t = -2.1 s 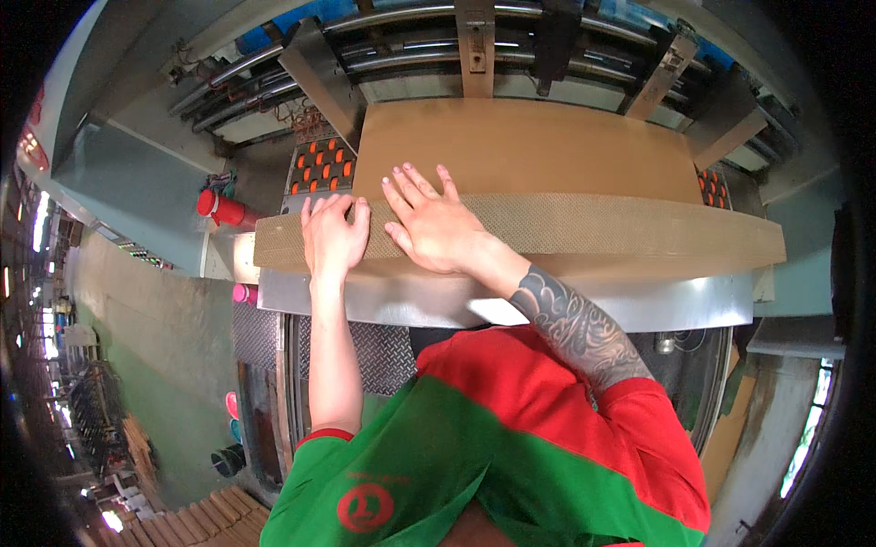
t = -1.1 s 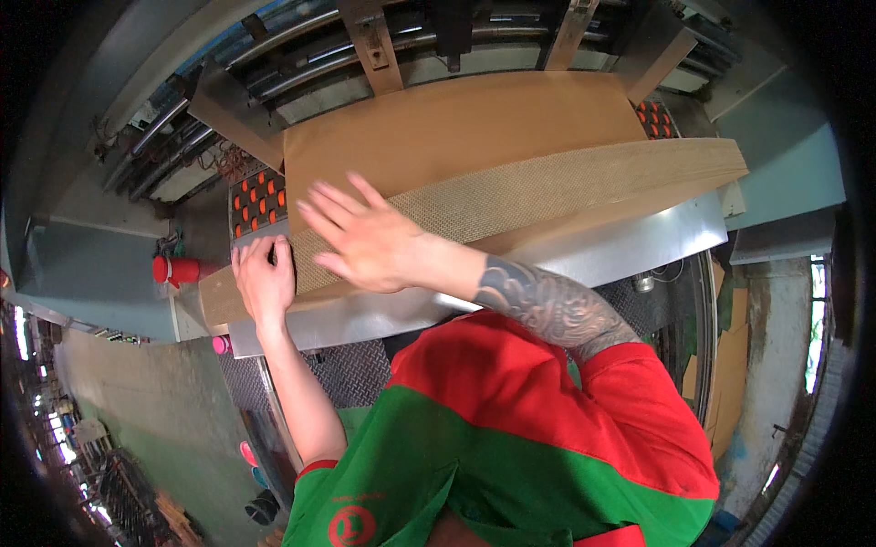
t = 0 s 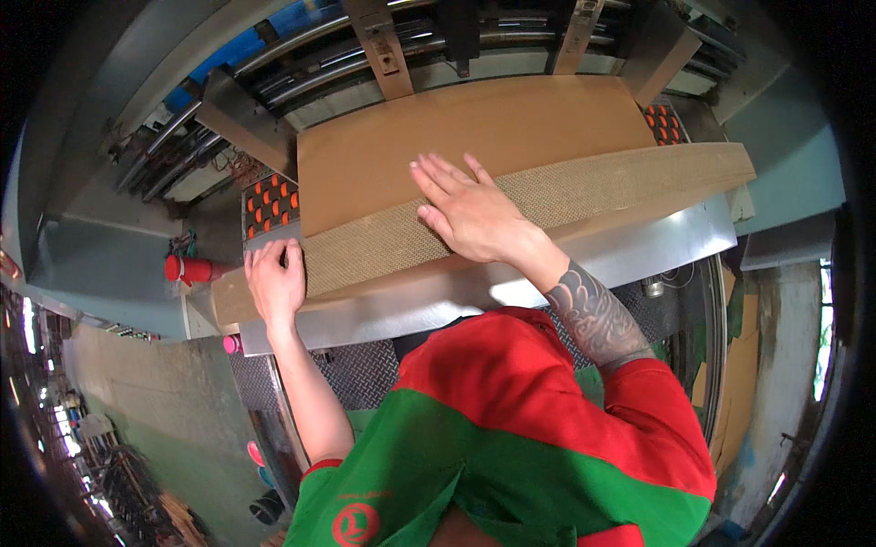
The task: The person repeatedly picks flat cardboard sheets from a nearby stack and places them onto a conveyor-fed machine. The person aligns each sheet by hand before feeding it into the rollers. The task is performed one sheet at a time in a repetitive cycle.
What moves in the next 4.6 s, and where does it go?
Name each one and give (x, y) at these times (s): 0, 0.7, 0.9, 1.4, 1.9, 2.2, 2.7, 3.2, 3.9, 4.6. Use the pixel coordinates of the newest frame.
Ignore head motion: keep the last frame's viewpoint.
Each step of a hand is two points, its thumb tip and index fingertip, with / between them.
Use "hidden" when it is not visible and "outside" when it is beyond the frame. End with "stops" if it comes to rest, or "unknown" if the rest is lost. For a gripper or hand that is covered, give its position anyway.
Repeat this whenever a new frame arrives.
bundle of flat cardboard sheets: (486, 219) (483, 217) (485, 216) (495, 208) (508, 203) (511, 202) (522, 203) (521, 201) (443, 228) (349, 271)
left hand: (293, 242)/(289, 247) (291, 241)/(288, 245) (292, 241)/(289, 246) (290, 239)/(288, 244) (288, 236)/(286, 240) (288, 237)/(285, 242) (286, 239)/(283, 244) (288, 241)/(285, 246) (301, 242)/(300, 243) (219, 298)/(205, 287)
right hand: (416, 209)/(410, 157) (498, 166)/(493, 119) unknown

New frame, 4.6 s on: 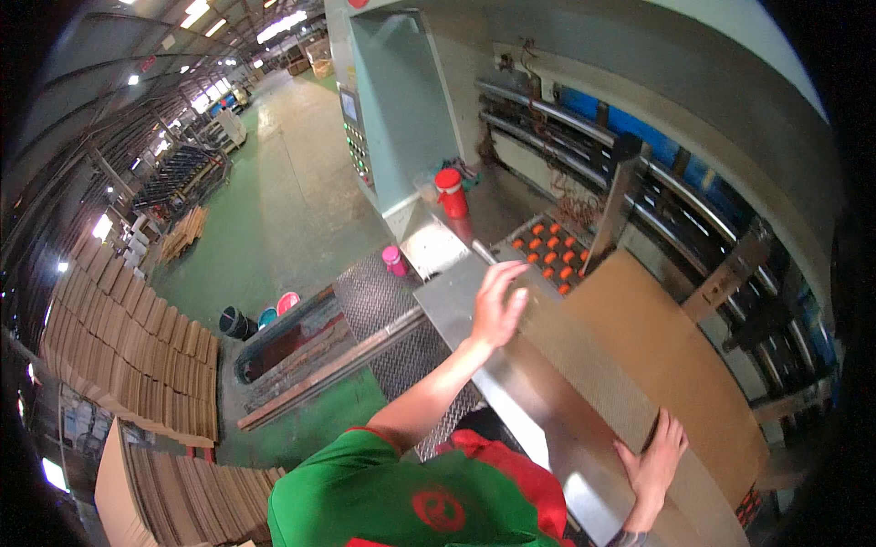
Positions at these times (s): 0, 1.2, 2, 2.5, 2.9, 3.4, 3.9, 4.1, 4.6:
bundle of flat cardboard sheets: (602, 397) (599, 409) (683, 441) (663, 449) (666, 432) (646, 433) (644, 429) (651, 426) (680, 398)
left hand: (528, 293)/(522, 269) (523, 330)/(529, 316) (449, 248)/(470, 236) (427, 212)/(444, 198) (476, 216)/(498, 213) (525, 264)/(530, 278) (468, 350)/(470, 366) (468, 349)/(477, 361) (525, 309)/(525, 324)
right hand: (617, 448)/(665, 412) (617, 480)/(674, 446) outside (642, 519)/(652, 494) (635, 521)/(643, 501) (641, 527)/(630, 513) (649, 526)/(634, 514) (653, 526)/(641, 513) (684, 498)/(667, 484)

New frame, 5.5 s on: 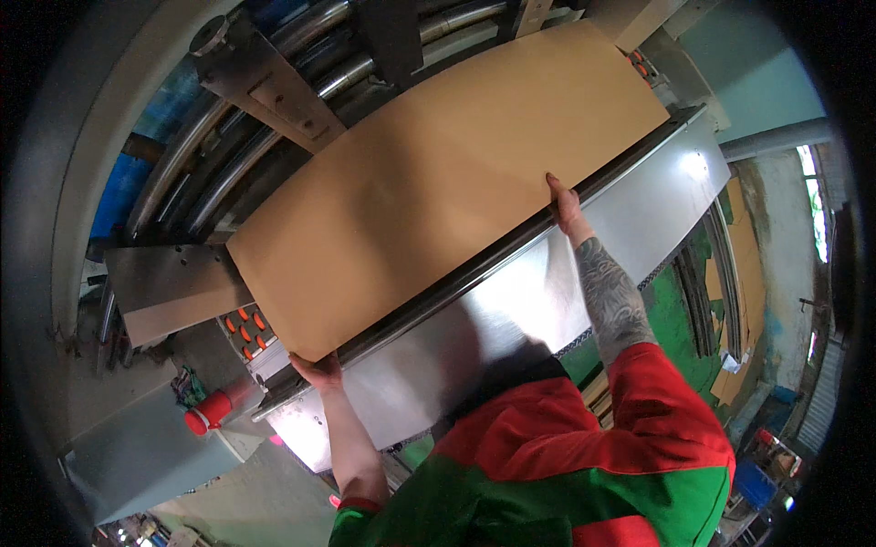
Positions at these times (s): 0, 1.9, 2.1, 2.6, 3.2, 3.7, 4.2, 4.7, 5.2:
left hand: (288, 351)/(296, 332) (419, 376)/(412, 358) (470, 439)/(467, 424) (426, 436)/(423, 437) (484, 394)/(474, 393) (613, 476)/(603, 471) (642, 529)/(635, 526) (648, 535)/(639, 536) (645, 541)/(637, 540)
right hand: (550, 173)/(543, 173) (560, 273)/(570, 248) (555, 387)/(563, 375) (501, 456)/(497, 456) (483, 487)/(483, 483) (514, 492)/(511, 488) (464, 488)/(458, 482) (460, 451)/(448, 441) (454, 473)/(453, 466)

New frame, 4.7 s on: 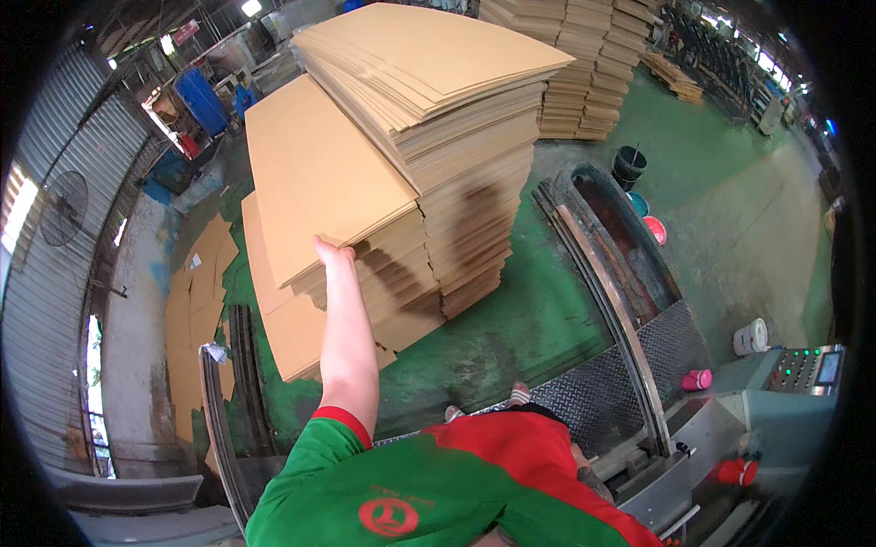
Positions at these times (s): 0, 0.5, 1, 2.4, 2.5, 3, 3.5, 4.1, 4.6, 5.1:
bundle of flat cardboard sheets: (322, 164) (320, 163) (321, 164) (313, 167) (314, 167) (302, 186) (338, 352) (369, 423) (370, 411) (380, 433)
left hand: (310, 234)/(324, 223) (313, 229)/(326, 219) (311, 231)/(325, 220) (332, 228)/(344, 232) (336, 229)/(343, 233) (301, 285)/(313, 283) outside outside outside outside
right hand: (554, 448)/(560, 445) (568, 414)/(566, 419) (558, 407)/(559, 410) (395, 246)/(400, 227) (411, 259)/(405, 230) (415, 270)/(397, 235) (413, 257)/(400, 227) (387, 272)/(383, 276) (395, 256)/(385, 265) (406, 238)/(387, 248)

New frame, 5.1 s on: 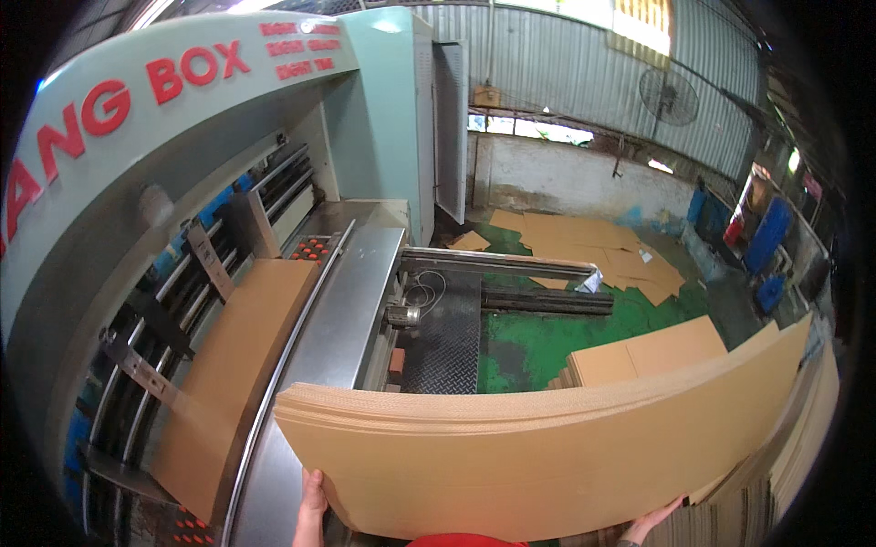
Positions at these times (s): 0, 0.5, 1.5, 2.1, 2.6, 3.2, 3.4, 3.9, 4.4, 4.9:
bundle of flat cardboard sheets: (554, 454) (476, 410) (306, 472) (244, 448) (228, 443) (220, 455) (215, 460) (219, 471) (221, 472) (210, 475)
left hand: (315, 475)/(322, 451) (280, 531)/(290, 512) outside outside outside outside outside outside outside/(167, 546) outside
right hand: (686, 494)/(679, 477) (667, 361)/(648, 344) (345, 336)/(351, 333) (262, 323)/(270, 307) (253, 333)/(246, 322) (242, 343)/(239, 334) (235, 351)/(235, 341) (236, 361)/(235, 350) (231, 361)/(231, 351) unknown

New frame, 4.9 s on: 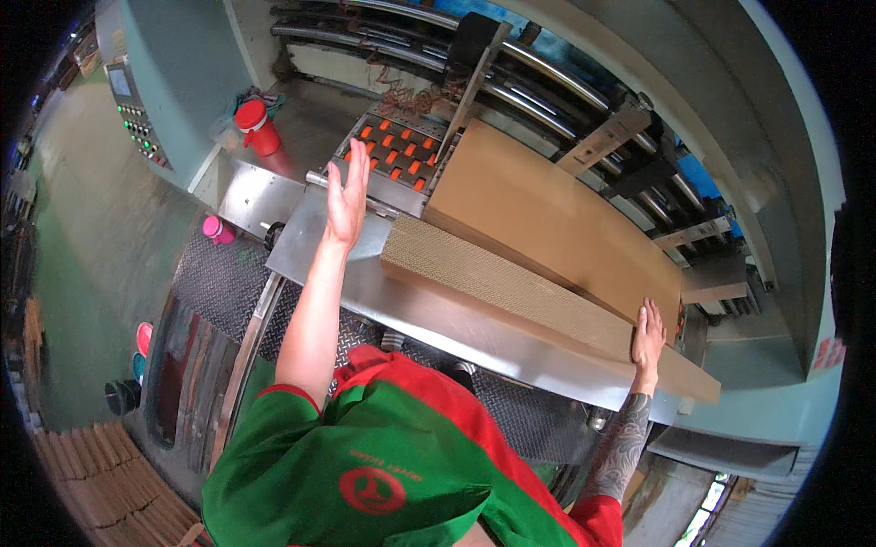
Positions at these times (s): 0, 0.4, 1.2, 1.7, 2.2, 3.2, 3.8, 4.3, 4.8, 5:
left hand: (345, 171)/(373, 147) (379, 171)/(413, 154) (378, 159)/(399, 141) (371, 159)/(398, 137) (366, 158)/(393, 136) (372, 172)/(407, 148) (390, 176)/(421, 152) (379, 183)/(407, 154) (369, 181)/(394, 152) (372, 176)/(396, 152)

